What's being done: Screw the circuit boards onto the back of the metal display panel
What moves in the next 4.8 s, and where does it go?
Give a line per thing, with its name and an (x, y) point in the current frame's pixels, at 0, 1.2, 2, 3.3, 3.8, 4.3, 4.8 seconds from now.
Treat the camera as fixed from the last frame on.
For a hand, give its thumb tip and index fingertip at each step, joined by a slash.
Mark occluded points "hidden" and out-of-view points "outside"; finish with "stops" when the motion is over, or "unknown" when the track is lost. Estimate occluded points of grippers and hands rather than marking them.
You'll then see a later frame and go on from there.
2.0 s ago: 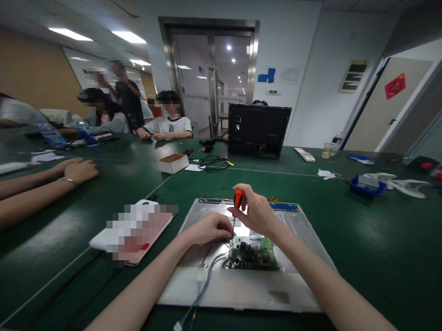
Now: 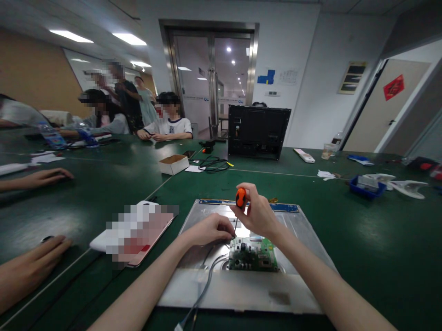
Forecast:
orange-handled screwdriver: (240, 201) hidden (302, 206) (300, 208) (300, 208) (289, 193) (285, 205)
left hand: (231, 240)/(233, 242) (229, 223)/(234, 224) (262, 232)/(272, 232) (268, 241)/(273, 240) stops

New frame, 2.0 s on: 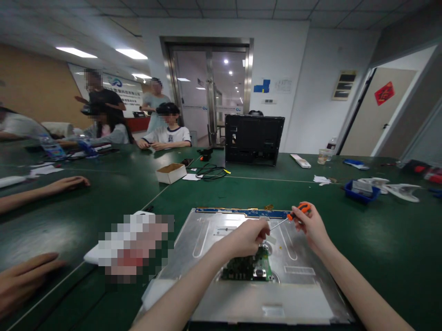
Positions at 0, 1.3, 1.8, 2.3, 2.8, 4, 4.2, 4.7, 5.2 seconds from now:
orange-handled screwdriver: (296, 213) (293, 215) (293, 215) (281, 201) (278, 213) (274, 219) stops
left hand: (257, 241)/(266, 240) (263, 250)/(268, 248) stops
right hand: (291, 207)/(299, 205) (289, 208)/(296, 205) (289, 207)/(297, 203) (274, 204)/(281, 187) (271, 216)/(275, 197) (268, 220)/(271, 204) stops

